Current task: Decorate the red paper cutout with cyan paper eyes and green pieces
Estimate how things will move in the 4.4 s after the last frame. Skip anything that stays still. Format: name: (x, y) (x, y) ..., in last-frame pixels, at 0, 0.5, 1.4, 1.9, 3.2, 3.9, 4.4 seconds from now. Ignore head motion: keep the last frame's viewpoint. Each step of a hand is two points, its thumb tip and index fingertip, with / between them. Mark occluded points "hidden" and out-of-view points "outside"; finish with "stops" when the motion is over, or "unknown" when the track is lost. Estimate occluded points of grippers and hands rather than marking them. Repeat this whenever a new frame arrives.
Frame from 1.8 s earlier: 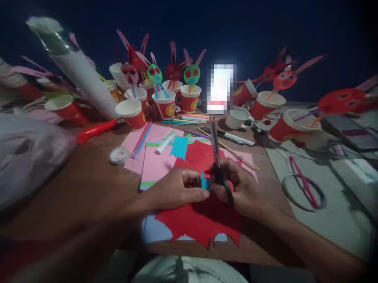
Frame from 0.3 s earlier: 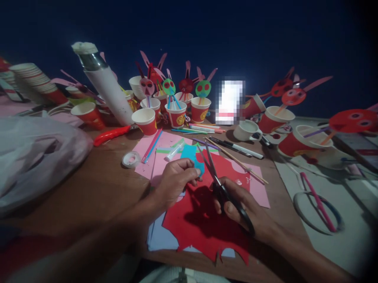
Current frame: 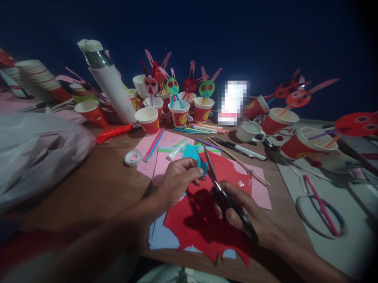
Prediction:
black-handled scissors: (217, 188) (217, 187) (217, 187) (217, 188) (219, 192) (222, 194) (230, 174)
small cyan paper piece: (203, 168) (204, 169) (204, 170) (203, 171) (201, 173) (202, 177) (203, 180)
left hand: (205, 171)/(199, 175) (206, 172)/(200, 176) (206, 173)/(201, 177) (206, 173)/(200, 178) (202, 178)/(198, 178) (203, 180)/(199, 180) (205, 183)/(198, 185)
right hand: (225, 212)/(220, 204) (226, 210)/(219, 204) (223, 211)/(219, 204) (223, 213)/(220, 205) (226, 216)/(221, 208) (226, 218)/(226, 208) (229, 191)/(227, 187)

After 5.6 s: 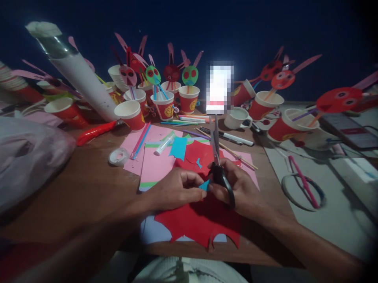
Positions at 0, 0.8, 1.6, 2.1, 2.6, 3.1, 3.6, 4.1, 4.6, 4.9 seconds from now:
black-handled scissors: (217, 163) (221, 157) (203, 177) (204, 178) (203, 178) (203, 177) (203, 178) (203, 180) (204, 182) (204, 183)
small cyan paper piece: (204, 186) (206, 176) (186, 157) (190, 161) (190, 162) (190, 161) (189, 162) (187, 164) stops
left hand: (206, 195)/(205, 196) (207, 181)/(205, 186) (186, 160)/(184, 165) (191, 164)/(189, 167) (191, 164)/(189, 168) (191, 164)/(189, 169) (190, 164)/(188, 168) (188, 167)/(185, 169) (187, 168)/(186, 168) (186, 169)/(185, 169)
right hand: (209, 189)/(212, 172) (207, 180)/(215, 166) (205, 199)/(205, 193) (207, 201)/(207, 194) (208, 200)/(206, 193) (207, 201)/(206, 194) (206, 203)/(205, 192) (206, 204)/(205, 194) (206, 207)/(206, 195) (206, 213)/(206, 195)

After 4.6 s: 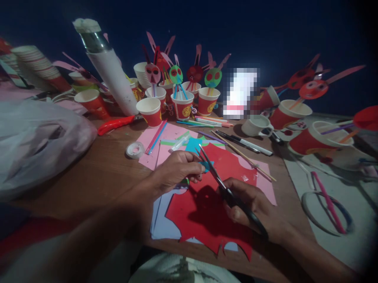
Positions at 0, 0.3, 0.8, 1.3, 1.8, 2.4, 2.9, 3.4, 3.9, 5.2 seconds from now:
black-handled scissors: (223, 186) (223, 187) (224, 188) (227, 189) (235, 169) (228, 177) (237, 168) (247, 163) (237, 167) (224, 182)
small cyan paper piece: (206, 166) (205, 166) (204, 168) (204, 169) (208, 177) (219, 200) (223, 190) (227, 180) (213, 170) (210, 166)
left hand: (206, 169)/(204, 169) (205, 170)/(203, 169) (204, 171)/(203, 169) (205, 172)/(204, 170) (210, 179)/(203, 181) (214, 204)/(212, 207) (225, 199)/(219, 199) (232, 185)/(224, 191) (216, 173)/(207, 174) (213, 171)/(206, 169)
right hand: (226, 211)/(223, 199) (225, 217)/(223, 199) (226, 217)/(222, 201) (228, 216)/(225, 201) (248, 190)/(234, 186) (223, 210)/(228, 191) (225, 195)/(229, 180) (231, 182)/(238, 173) (229, 187)/(231, 181) (227, 206)/(223, 197)

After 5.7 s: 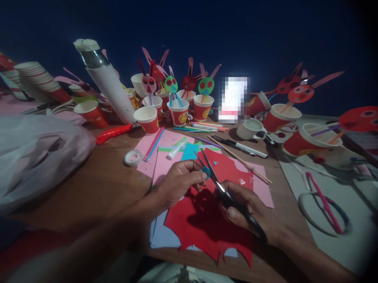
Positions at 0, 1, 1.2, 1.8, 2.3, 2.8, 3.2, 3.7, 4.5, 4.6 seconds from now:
black-handled scissors: (220, 188) (222, 190) (222, 191) (226, 193) (229, 172) (222, 181) (238, 170) (239, 169) (220, 188) (220, 188)
small cyan paper piece: (206, 172) (204, 174) (204, 174) (205, 177) (214, 198) (217, 210) (223, 191) (222, 187) (204, 171) (205, 171)
left hand: (207, 175)/(203, 176) (206, 178)/(201, 176) (205, 179)/(200, 178) (205, 180)/(201, 180) (215, 203)/(209, 203) (212, 214)/(212, 215) (225, 196)/(220, 199) (223, 191)/(220, 199) (207, 173)/(202, 176) (207, 173)/(202, 177)
right hand: (222, 210)/(219, 203) (224, 213)/(223, 205) (226, 220)/(222, 205) (227, 218)/(225, 205) (227, 208)/(227, 187) (223, 216)/(222, 196) (226, 194)/(231, 177) (224, 190)/(230, 175) (227, 214)/(222, 203) (227, 216)/(221, 204)

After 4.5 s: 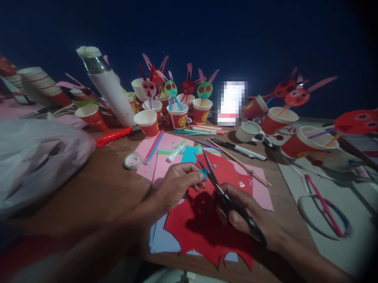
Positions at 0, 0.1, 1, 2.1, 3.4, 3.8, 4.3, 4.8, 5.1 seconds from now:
black-handled scissors: (219, 191) (219, 191) (220, 193) (222, 196) (229, 198) (233, 179) (226, 179) (228, 178) (236, 172)
small cyan paper piece: (203, 174) (204, 174) (205, 176) (203, 179) (204, 184) (205, 184) (217, 204) (219, 204) (221, 195)
left hand: (207, 176)/(202, 179) (207, 176)/(202, 180) (208, 179)/(204, 183) (204, 182)/(200, 185) (207, 185)/(203, 189) (208, 185)/(201, 189) (217, 207)/(211, 211) (219, 208)/(216, 212) (225, 201)/(220, 204)
right hand: (227, 217)/(221, 206) (227, 220)/(221, 207) (225, 219)/(221, 208) (227, 223)/(222, 209) (235, 223)/(229, 208) (232, 199)/(231, 188) (223, 215)/(224, 190) (221, 208)/(225, 188) (223, 198)/(229, 181)

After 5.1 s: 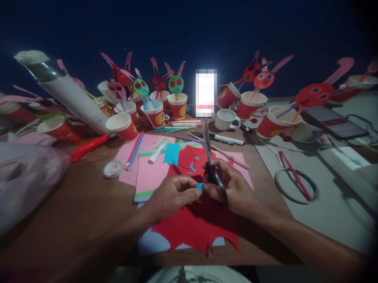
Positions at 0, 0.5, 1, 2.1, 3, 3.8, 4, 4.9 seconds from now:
black-handled scissors: (210, 163) (202, 171) (191, 184) (191, 187) (211, 167) (251, 170) (256, 171) (252, 163)
small cyan paper piece: (200, 188) (187, 177) (181, 175) (181, 175) (180, 170) (175, 161) (176, 162) (186, 172)
left hand: (203, 193)/(200, 196) (190, 179)/(186, 184) (181, 175)/(179, 180) (180, 177)/(180, 179) (182, 170)/(179, 177) (176, 161)/(175, 171) (176, 162)/(176, 171) (188, 173)/(188, 182)
right hand: (200, 191)/(206, 172) (202, 197)/(204, 185) (200, 210)/(200, 199) (199, 208)/(200, 201) (210, 178)/(208, 167) (262, 181)/(256, 167) (265, 184)/(260, 170) (191, 168)/(193, 172)

